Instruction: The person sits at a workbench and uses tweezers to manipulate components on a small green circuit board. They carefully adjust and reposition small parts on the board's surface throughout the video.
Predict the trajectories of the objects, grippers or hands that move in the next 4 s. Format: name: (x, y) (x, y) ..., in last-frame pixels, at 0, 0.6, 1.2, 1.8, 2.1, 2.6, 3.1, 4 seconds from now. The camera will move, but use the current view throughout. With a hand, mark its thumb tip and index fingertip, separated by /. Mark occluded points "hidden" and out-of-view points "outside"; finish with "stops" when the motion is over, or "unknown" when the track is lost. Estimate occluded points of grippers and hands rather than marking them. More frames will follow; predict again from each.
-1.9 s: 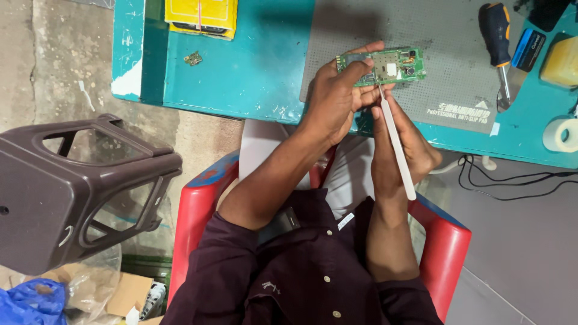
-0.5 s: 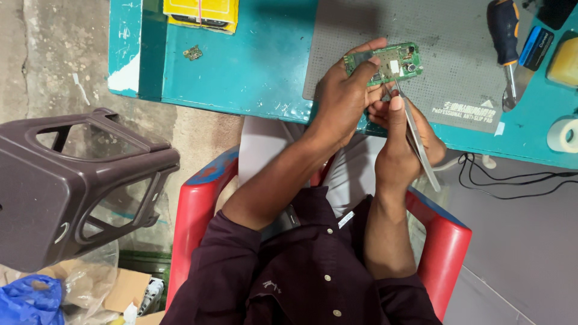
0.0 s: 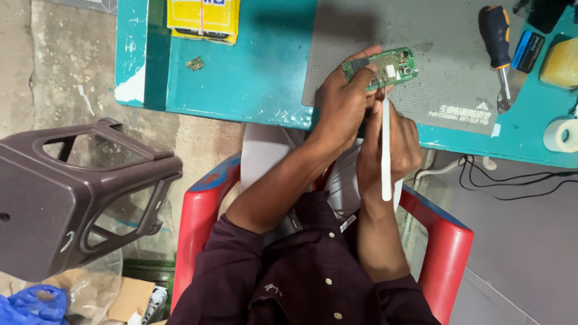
small green circuit board: (380, 70) (379, 74) (393, 68) (402, 75) (408, 83) (408, 90) (409, 93) (399, 79)
metal tweezers: (386, 143) (411, 141) (429, 145) (446, 136) (468, 135) (486, 138) (483, 145) (456, 142)
left hand: (371, 68)/(380, 50) (366, 72)/(377, 57) (378, 66)/(392, 45) (389, 78)/(397, 61) (394, 90)/(407, 73) (402, 100)/(410, 83) (404, 103)/(413, 88) (409, 68)/(398, 28)
right hand: (379, 105)/(383, 97) (401, 105)/(418, 91) (414, 123)/(430, 101) (431, 118)/(449, 112) (452, 124)/(488, 113) (457, 112)/(500, 127) (452, 117)/(499, 130) (452, 135)/(477, 121)

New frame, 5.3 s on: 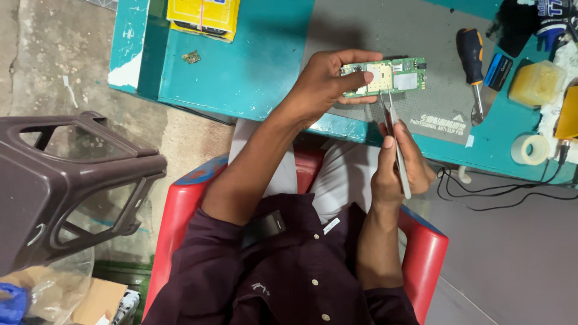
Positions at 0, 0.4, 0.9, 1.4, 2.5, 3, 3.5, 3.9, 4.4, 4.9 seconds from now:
small green circuit board: (383, 76) (382, 77) (383, 78) (383, 81) (386, 77) (385, 78) (386, 78) (386, 79) (387, 70) (384, 57)
metal tweezers: (397, 146) (397, 148) (408, 146) (409, 146) (411, 137) (412, 134) (414, 136) (400, 148) (377, 140) (376, 127)
left hand: (374, 75)/(383, 60) (371, 72)/(380, 62) (369, 71)/(380, 63) (369, 73)/(381, 64) (370, 68)/(383, 64) (369, 67)/(381, 62) (368, 68)/(382, 63) (372, 69)/(383, 64) (367, 61)/(380, 57) (368, 56)/(377, 46)
right hand: (391, 135)/(400, 123) (390, 136)/(399, 125) (401, 135)/(407, 122) (402, 136)/(408, 122) (412, 130)/(412, 114) (414, 128)/(414, 112) (415, 127)/(415, 113) (394, 130)/(401, 118) (376, 123)/(382, 114) (376, 113)/(386, 101)

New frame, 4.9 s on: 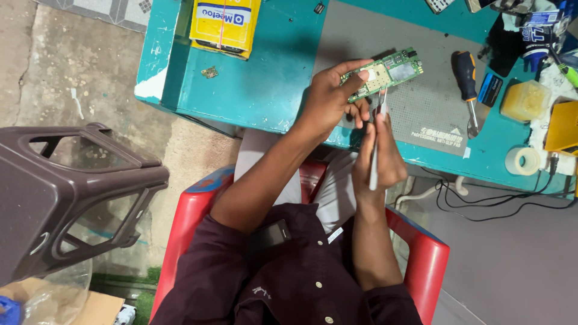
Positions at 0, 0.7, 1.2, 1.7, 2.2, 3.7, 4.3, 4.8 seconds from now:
small green circuit board: (382, 75) (389, 97) (388, 100) (388, 106) (388, 107) (384, 100) (384, 95) (385, 94)
metal tweezers: (377, 139) (442, 131) (451, 117) (456, 107) (459, 114) (401, 165) (388, 159) (387, 158)
left hand: (367, 74)/(375, 65) (375, 87)/(386, 81) (378, 92)/(386, 85) (379, 101)/(387, 96) (377, 97)/(385, 92) (373, 90)/(380, 86) (370, 87)/(379, 83) (367, 85)/(380, 80)
right hand: (376, 126)/(385, 115) (429, 117)/(429, 106) (440, 107)/(439, 104) (432, 100)/(446, 92) (437, 104)/(457, 102) (389, 151)/(393, 155) (376, 150)/(387, 151) (378, 149)/(381, 143)

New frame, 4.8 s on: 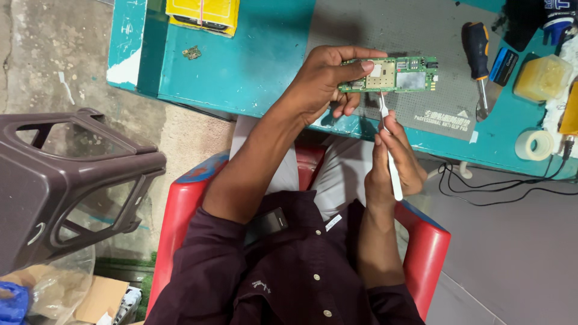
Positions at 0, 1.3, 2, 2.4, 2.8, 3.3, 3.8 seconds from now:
small green circuit board: (388, 75) (387, 75) (382, 70) (384, 70) (385, 66) (390, 66) (393, 56)
metal tweezers: (389, 146) (411, 147) (386, 144) (391, 143) (404, 139) (398, 140) (393, 136)
left hand: (369, 66)/(383, 59) (373, 67)/(381, 59) (371, 66)/(378, 55) (369, 67)/(381, 52) (371, 80)/(382, 47) (374, 87)/(379, 50) (378, 82)/(382, 46)
right hand: (380, 136)/(383, 130) (417, 144)/(417, 127) (374, 131)/(386, 122) (377, 133)/(389, 121) (397, 130)/(402, 117) (389, 125)/(402, 113) (386, 117)/(398, 104)

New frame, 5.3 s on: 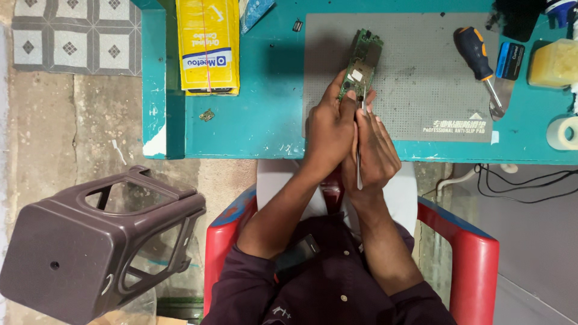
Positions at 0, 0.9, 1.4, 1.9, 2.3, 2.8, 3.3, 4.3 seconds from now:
small green circuit board: (360, 69) (375, 73) (359, 122) (333, 125) (332, 124) (333, 127) (334, 125) (335, 120)
metal tweezers: (360, 140) (395, 138) (453, 137) (389, 184) (381, 179) (378, 182) (380, 181) (371, 176)
left hand: (352, 93)/(352, 68) (356, 96)/(358, 72) (352, 101)/(356, 98) (336, 88)/(344, 85) (339, 92)/(353, 80) (341, 94)/(355, 85) (342, 94)/(352, 81) (338, 88)/(349, 80)
right hand: (354, 128)/(361, 110) (386, 132)/(403, 112) (447, 130)/(464, 117) (381, 179)/(390, 161) (372, 171)/(381, 158) (366, 172)/(375, 157) (366, 166)/(372, 154) (353, 157)/(358, 145)

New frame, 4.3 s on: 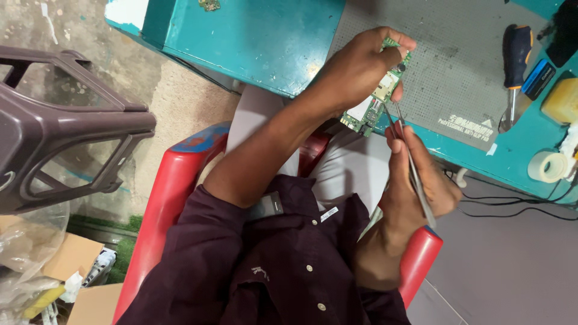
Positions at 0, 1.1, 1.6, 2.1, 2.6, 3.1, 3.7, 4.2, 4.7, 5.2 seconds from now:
small green circuit board: (377, 88) (379, 87) (385, 94) (385, 98) (375, 104) (373, 104) (372, 105) (369, 107) (368, 106) (373, 113)
metal tweezers: (412, 166) (422, 176) (416, 172) (417, 177) (430, 171) (423, 181) (421, 181) (429, 178) (435, 172) (437, 172)
left hand: (404, 52)/(412, 47) (407, 46)/(417, 40) (416, 58)/(421, 55) (418, 63)/(421, 63) (418, 79)/(422, 82) (417, 83)/(421, 85) (415, 84)/(419, 87) (413, 88)/(417, 92) (414, 87)/(417, 90) (418, 100)/(428, 99)
right hand: (398, 139)/(411, 128) (419, 159)/(427, 147) (411, 150)/(420, 138) (410, 150)/(419, 139) (412, 147)/(417, 137) (401, 151)/(411, 140) (399, 150)/(412, 138) (408, 144)/(421, 133) (415, 139)/(429, 128) (429, 155)/(435, 144)

